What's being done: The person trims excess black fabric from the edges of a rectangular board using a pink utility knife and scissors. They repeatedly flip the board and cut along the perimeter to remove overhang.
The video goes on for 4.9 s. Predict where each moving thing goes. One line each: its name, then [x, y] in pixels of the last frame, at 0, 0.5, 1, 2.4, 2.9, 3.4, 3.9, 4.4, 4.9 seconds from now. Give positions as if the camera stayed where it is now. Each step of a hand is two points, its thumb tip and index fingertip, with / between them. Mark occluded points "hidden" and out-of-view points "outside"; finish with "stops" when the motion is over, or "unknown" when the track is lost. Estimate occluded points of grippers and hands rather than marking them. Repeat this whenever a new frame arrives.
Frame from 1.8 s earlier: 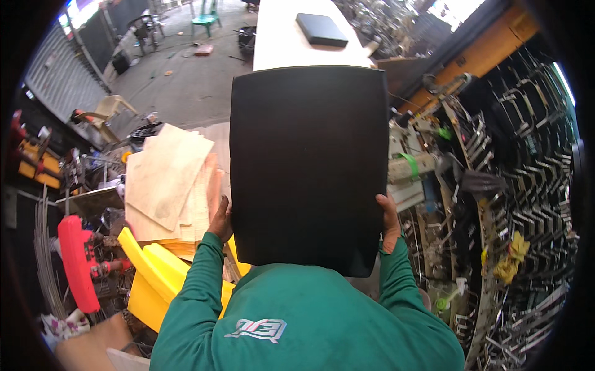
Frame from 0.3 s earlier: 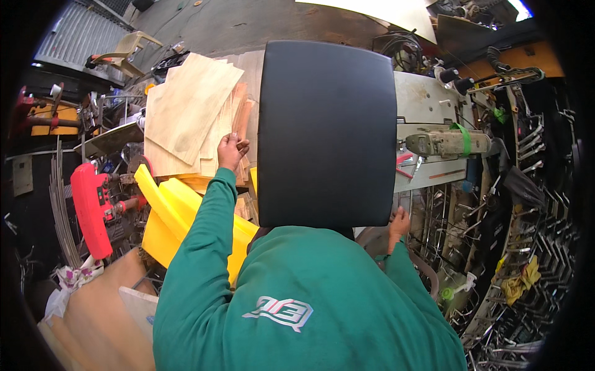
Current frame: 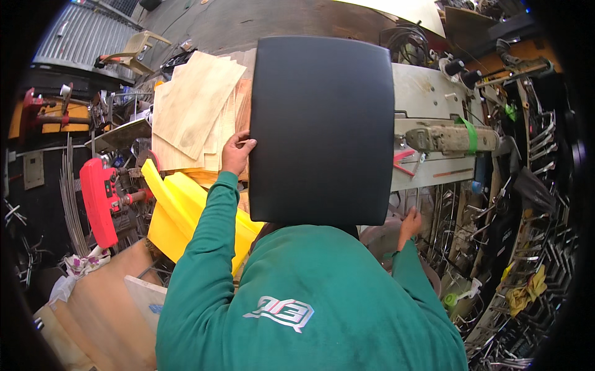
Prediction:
black-handled scissors: [417, 164] hidden hidden [293, 146] [302, 152] [252, 164] [253, 163] [264, 178] [416, 201]
left hand: [249, 137]/[247, 134] [209, 132]/[206, 131] [218, 131]/[215, 128] [256, 144]/[256, 141] [255, 143]/[254, 139] [252, 141]/[252, 141] [248, 142]/[247, 140] [249, 139]/[249, 134] [207, 120]/[210, 120]
right hand: [414, 206]/[410, 209] [429, 182]/[429, 184] [413, 155]/[414, 153] [324, 167]/[330, 160] [316, 191]/[319, 182] [277, 183]/[270, 193] [267, 185]/[264, 189] [278, 199]/[275, 200] [418, 210]/[411, 205]

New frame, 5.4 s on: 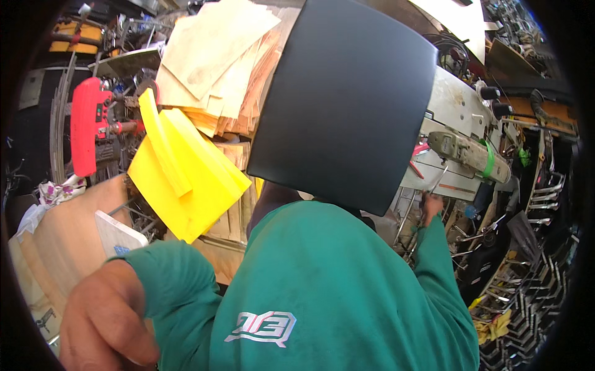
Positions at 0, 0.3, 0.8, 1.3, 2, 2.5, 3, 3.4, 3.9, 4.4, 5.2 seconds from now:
black upholstered board with plywood back: [344, 105] [344, 105] [349, 100] [337, 101] outside [357, 123] [349, 81] [352, 87] [356, 83] [368, 82] [359, 85]
black-handled scissors: [437, 183] [435, 165] [437, 170] stops
pink stapler-like hand tool: [418, 156] [418, 156] [418, 156] [418, 156] [418, 156] [418, 156] [418, 156] [418, 156] [418, 156] [418, 156] [346, 187]
right hand: [426, 192]/[429, 196] [427, 168]/[430, 170] [406, 148]/[397, 142] [397, 153]/[401, 139] [494, 125]/[499, 90] [488, 141]/[470, 113] [424, 132]/[419, 113] [355, 192]/[357, 175] [348, 171]/[352, 163] [392, 164]/[396, 168] [339, 195]/[348, 188]

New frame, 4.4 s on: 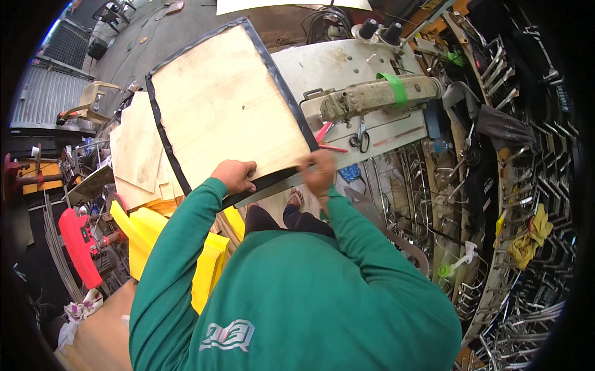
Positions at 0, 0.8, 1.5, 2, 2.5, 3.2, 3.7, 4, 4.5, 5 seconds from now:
black upholstered board with plywood back: [231, 111] [230, 118] [220, 126] [230, 119] [232, 119] [234, 121] [243, 119] [242, 113] [241, 118] [249, 117]
pink stapler-like hand tool: [325, 136] [270, 204] [268, 196] [289, 221] [280, 190] [300, 215] [319, 204] [296, 182] [295, 172] [335, 206]
left hand: [253, 188]/[248, 175] [253, 183]/[251, 172] [302, 218]/[298, 212] [279, 183]/[270, 172] [274, 172]/[278, 160] [324, 194]/[316, 182] [294, 170]/[285, 159] [290, 163]/[296, 152] [340, 188]/[329, 185] [309, 166]/[300, 156]
right hand: [299, 160]/[306, 161] [270, 215]/[278, 204] [271, 213]/[278, 209] [282, 225]/[289, 225] [275, 199]/[286, 192] [293, 213]/[303, 208] [312, 208]/[318, 206] [295, 190]/[302, 186] [296, 193]/[303, 186] [331, 211]/[337, 207]

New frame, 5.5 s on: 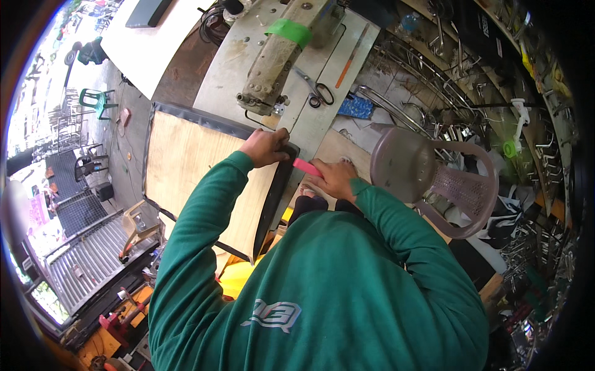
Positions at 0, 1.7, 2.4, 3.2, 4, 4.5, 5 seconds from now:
black upholstered board with plywood back: [209, 174] [207, 182] [214, 187] [208, 196] [208, 196] [214, 191] [208, 205]
pink stapler-like hand tool: [308, 169] [283, 163] [328, 177] [297, 208] [312, 194] [317, 215] [291, 223]
left hand: [285, 155]/[279, 144] [219, 241]/[227, 227] [288, 213]/[277, 215] [270, 210]/[263, 208] [279, 209]/[269, 215] [280, 230]/[275, 232] [276, 229]/[270, 224]
right hand: [310, 178]/[315, 165] [281, 173]/[278, 148] [329, 186]/[323, 165] [297, 215]/[298, 202] [313, 206]/[316, 192] [316, 224]/[320, 211] [292, 232]/[299, 219]

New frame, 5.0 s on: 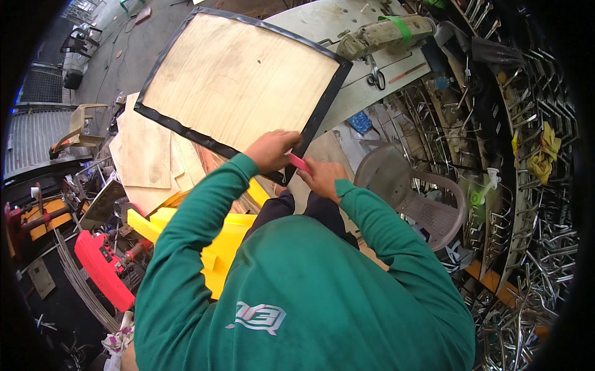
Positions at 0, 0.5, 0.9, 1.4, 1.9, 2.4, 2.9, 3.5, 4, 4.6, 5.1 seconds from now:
black upholstered board with plywood back: [244, 90] [245, 93] [242, 91] [244, 92] [235, 97] [239, 103] [239, 100] [245, 98] [246, 106] [228, 122] [228, 122]
pink stapler-like hand tool: [299, 164] [326, 165] [323, 174] [299, 178] [277, 164] [276, 160] [280, 158] [296, 161] [299, 184] [296, 181] [301, 177]
left hand: [296, 155]/[295, 146] [284, 139]/[267, 156] [287, 178]/[274, 178] [274, 157]/[268, 159] [287, 186]/[285, 188] [300, 178]/[289, 176] [295, 176]/[288, 173] [283, 172]/[271, 166] [282, 171]/[275, 169] [336, 178]/[330, 178] [344, 188]/[338, 185]
right hand: [299, 171]/[306, 165] [323, 175]/[327, 165] [314, 181]/[320, 173] [289, 187]/[298, 173] [288, 178]/[290, 160] [292, 170]/[289, 159] [293, 168]/[290, 158] [296, 162]/[296, 160] [305, 188]/[310, 177] [303, 185]/[307, 173] [307, 181]/[309, 169]

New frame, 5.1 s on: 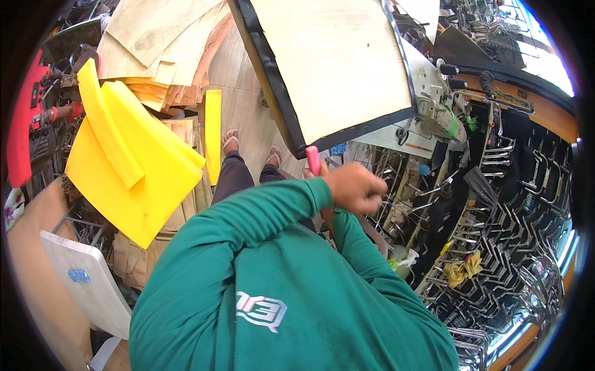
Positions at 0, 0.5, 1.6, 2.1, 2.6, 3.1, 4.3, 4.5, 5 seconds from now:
black upholstered board with plywood back: [327, 65] [327, 65] [353, 63] [455, 95] [452, 71] outside [370, 37] [374, 39] [378, 37]
pink stapler-like hand tool: [313, 160] [311, 150] [418, 128] [418, 128] [418, 128] [418, 128] [418, 128] hidden hidden
left hand: [374, 203]/[367, 197] [369, 174]/[363, 168] [268, 94]/[257, 88] [436, 156]/[395, 80] [380, 43]/[344, 36] [382, 40]/[355, 3] [339, 107]/[337, 81] [357, 103]/[353, 86] [360, 93]/[354, 89]
right hand: [310, 167]/[313, 157] [303, 169]/[312, 157] [379, 110]/[388, 104] [419, 111]/[380, 90] [478, 65]/[445, 45] outside [371, 96]/[363, 77] [370, 90]/[362, 85] [365, 86]/[364, 84]

